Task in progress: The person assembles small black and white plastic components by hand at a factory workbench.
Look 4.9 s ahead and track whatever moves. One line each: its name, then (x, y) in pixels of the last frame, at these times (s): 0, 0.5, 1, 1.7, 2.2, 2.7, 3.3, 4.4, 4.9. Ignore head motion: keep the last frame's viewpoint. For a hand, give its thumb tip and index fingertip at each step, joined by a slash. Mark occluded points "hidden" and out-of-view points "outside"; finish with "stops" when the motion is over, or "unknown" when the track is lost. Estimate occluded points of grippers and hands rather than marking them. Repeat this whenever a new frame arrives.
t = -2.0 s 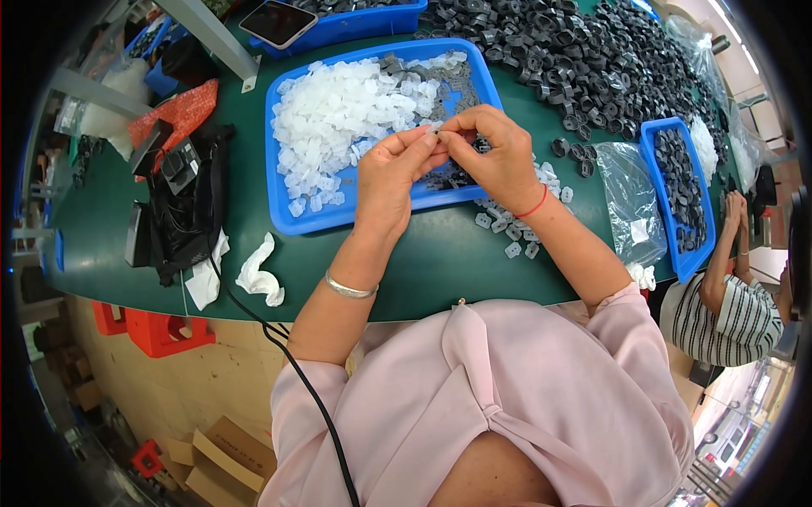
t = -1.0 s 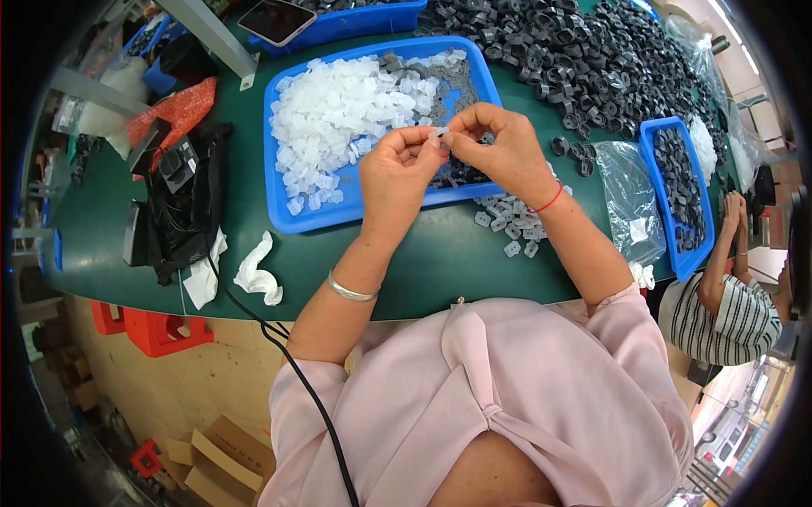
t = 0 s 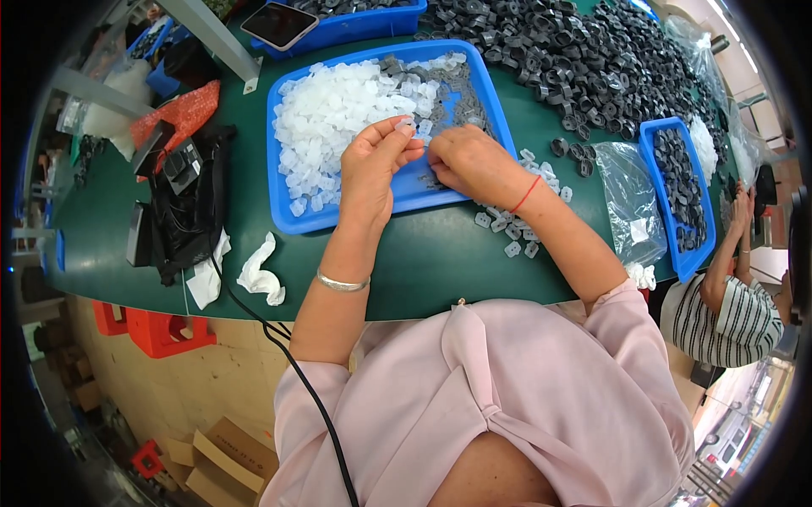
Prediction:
translucent white plastic piece: (406, 128) (418, 132) (427, 129) (436, 129) (435, 127) (450, 135) hidden hidden hidden
left hand: (407, 127)/(409, 121) (420, 134)/(422, 128) (426, 134)/(430, 129) (434, 137)/(438, 125) (433, 137)/(439, 125) (414, 134)/(414, 119) (410, 149)/(417, 141) (399, 127)/(403, 112) (409, 123)/(418, 121)
right hand: (439, 164)/(440, 161) (456, 123)/(447, 113) (446, 127)/(442, 124) (448, 126)/(448, 125) (448, 127)/(449, 125) (466, 127)/(465, 129) (562, 165)/(559, 161) (467, 166)/(464, 163) (469, 151)/(466, 148)

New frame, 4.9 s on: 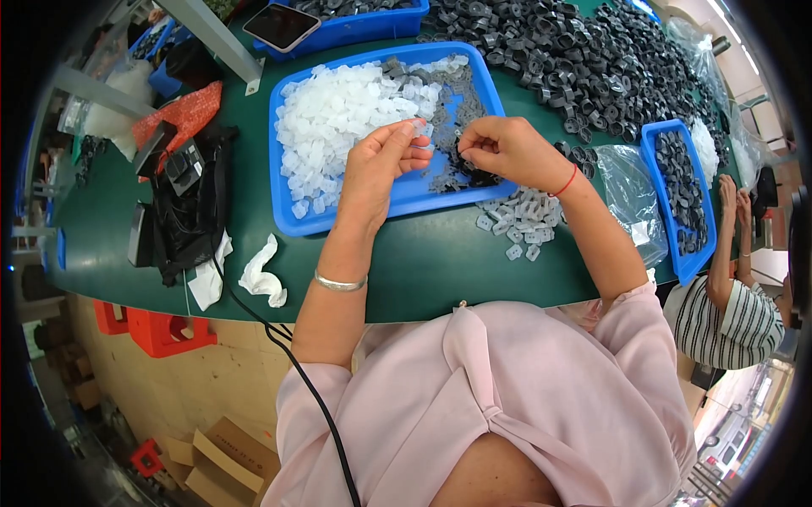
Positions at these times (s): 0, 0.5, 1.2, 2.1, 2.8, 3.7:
translucent white plastic piece: (417, 129) (429, 137) (428, 140) (435, 133) stops
tiny dark plastic insert: (461, 155) (455, 138) (459, 130) (442, 136) hidden hidden
left hand: (411, 127)/(420, 124) (425, 136)/(432, 127) (421, 137)/(426, 131) (426, 137)/(431, 132) stops
right hand: (471, 155)/(468, 152) (464, 128)/(460, 125) (471, 122)/(463, 122) (453, 140)/(447, 125) (455, 140)/(456, 115) (448, 139)/(450, 133)

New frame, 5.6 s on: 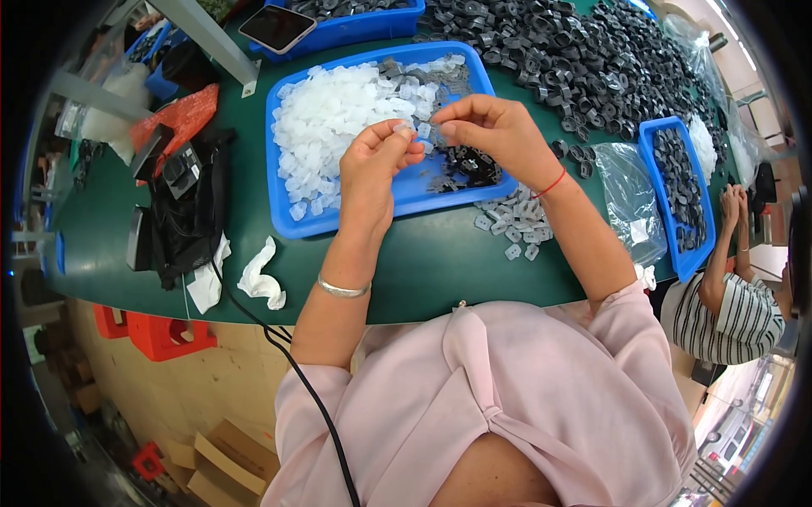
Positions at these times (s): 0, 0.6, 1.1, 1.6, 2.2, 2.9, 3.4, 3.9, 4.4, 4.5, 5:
translucent white plastic piece: (403, 128) (409, 127) (416, 130) (426, 127) (427, 130) (481, 152) hidden hidden hidden hidden hidden
left hand: (406, 129)/(407, 125) (408, 129)/(412, 125) (416, 133)/(417, 126) (421, 135)/(426, 122) (415, 135)/(423, 127) (418, 148)/(421, 126) (421, 154)/(422, 147) (399, 125)/(404, 123) (399, 125)/(402, 117) stops
right hand: (449, 130)/(438, 118) (431, 127)/(429, 124) (433, 130)/(434, 129) (438, 125)/(439, 125) (441, 131)/(439, 131) (494, 149)/(495, 150) (549, 165)/(549, 163) (452, 165)/(448, 160) (434, 168)/(431, 166) (433, 177)/(428, 175) (450, 161)/(449, 157)

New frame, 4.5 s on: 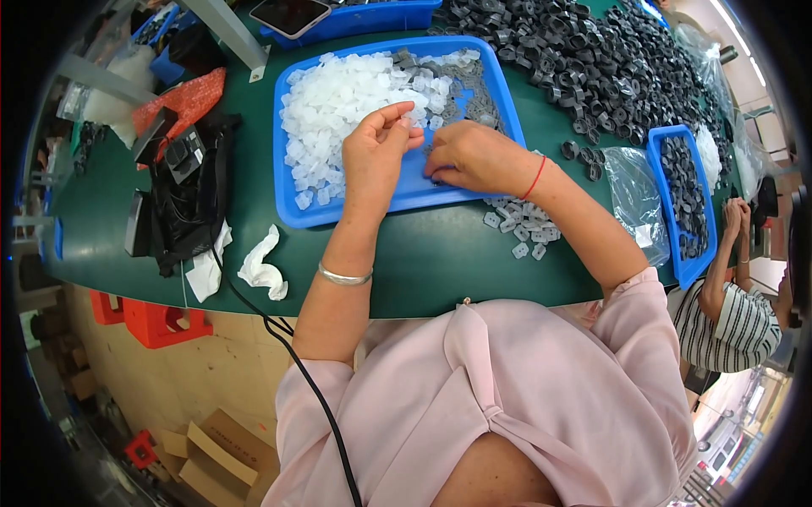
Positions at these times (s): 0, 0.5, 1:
translucent white plastic piece: (411, 122) (412, 120) (430, 126)
left hand: (408, 117)/(411, 106) (408, 121)/(411, 106) (427, 132)/(429, 114)
right hand: (443, 171)/(439, 169) (461, 156)/(460, 152) (477, 124)/(468, 118)

